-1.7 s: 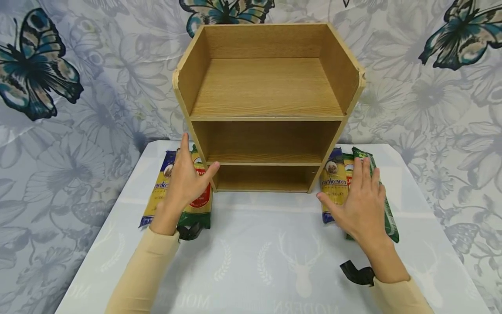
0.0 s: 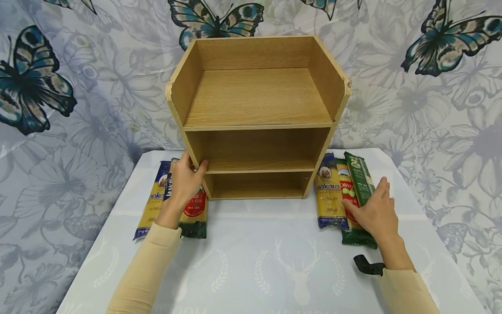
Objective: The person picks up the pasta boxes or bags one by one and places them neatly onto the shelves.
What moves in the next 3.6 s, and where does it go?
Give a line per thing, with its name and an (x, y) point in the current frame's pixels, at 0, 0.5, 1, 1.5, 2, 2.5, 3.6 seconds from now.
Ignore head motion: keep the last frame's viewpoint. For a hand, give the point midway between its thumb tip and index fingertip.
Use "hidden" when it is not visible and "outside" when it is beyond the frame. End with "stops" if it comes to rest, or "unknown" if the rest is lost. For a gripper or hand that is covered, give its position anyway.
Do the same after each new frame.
green and red Olivoila spaghetti bag: (366, 194) (367, 194) (367, 192) (366, 192) (374, 195) hidden (377, 194)
right hand: (367, 191) (369, 202) (366, 212) (373, 211) (385, 209) unknown

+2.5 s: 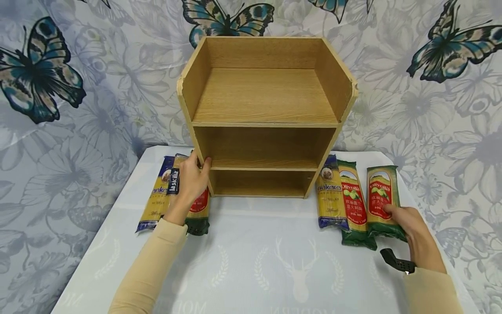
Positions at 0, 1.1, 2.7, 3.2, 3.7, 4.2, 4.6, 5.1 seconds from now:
green and red Olivoila spaghetti bag: hidden (382, 193) (362, 149) (327, 136) (318, 125) (317, 123) (319, 124) (313, 121)

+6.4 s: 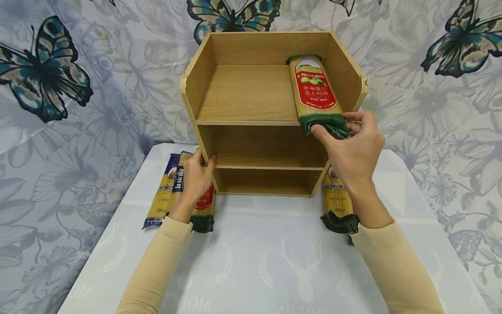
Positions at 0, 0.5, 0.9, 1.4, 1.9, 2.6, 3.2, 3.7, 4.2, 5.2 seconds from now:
green and red Olivoila spaghetti bag: (362, 215) (362, 215) (362, 215) (362, 215) (362, 215) (362, 215) (367, 199) (370, 208) (379, 207) (392, 184)
right hand: (332, 120) (348, 137) (372, 150) (382, 172) (381, 192) (377, 214) (365, 223) (363, 220) (367, 217) (399, 203)

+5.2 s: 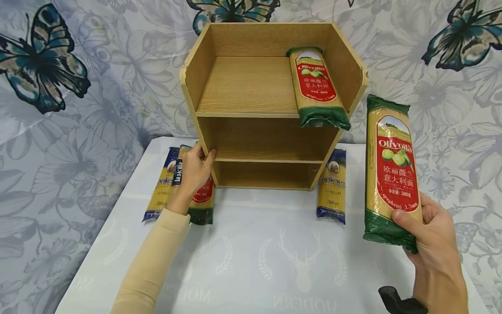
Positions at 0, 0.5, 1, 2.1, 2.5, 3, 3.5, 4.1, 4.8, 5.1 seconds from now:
green and red Olivoila spaghetti bag: (392, 171) (404, 144) (380, 127) (296, 112) (283, 115) (277, 108) (276, 103) (277, 106) (276, 98) (274, 91)
right hand: (397, 196) (410, 181) (388, 168) (306, 131) (289, 129) (277, 120) (277, 117) (287, 140) (285, 130) (285, 121)

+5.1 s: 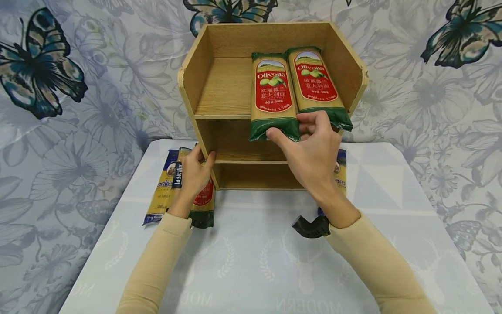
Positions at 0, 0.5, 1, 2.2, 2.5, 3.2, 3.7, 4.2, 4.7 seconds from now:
left hand: (212, 147) (211, 147) (211, 147) (212, 148) (211, 147) (180, 160) (160, 181) (164, 195) (184, 208)
right hand: (284, 123) (288, 114) (289, 114) (318, 131) (347, 111) (372, 69) (359, 71) (357, 75) (357, 76)

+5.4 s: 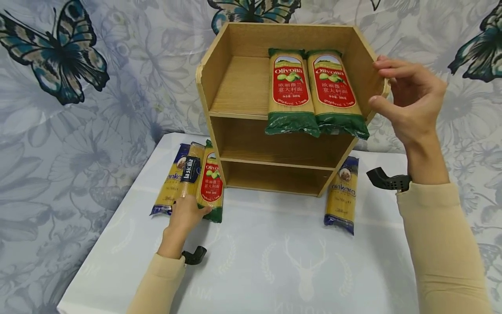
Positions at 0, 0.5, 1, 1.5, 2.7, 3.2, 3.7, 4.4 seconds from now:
green and red Olivoila spaghetti bag: (211, 182) (211, 183) (212, 182) (210, 181) (194, 181) (177, 176) (163, 167) (222, 157)
left hand: (203, 210) (203, 210) (208, 203) (207, 197) (188, 206) (166, 213) (154, 225) (208, 193)

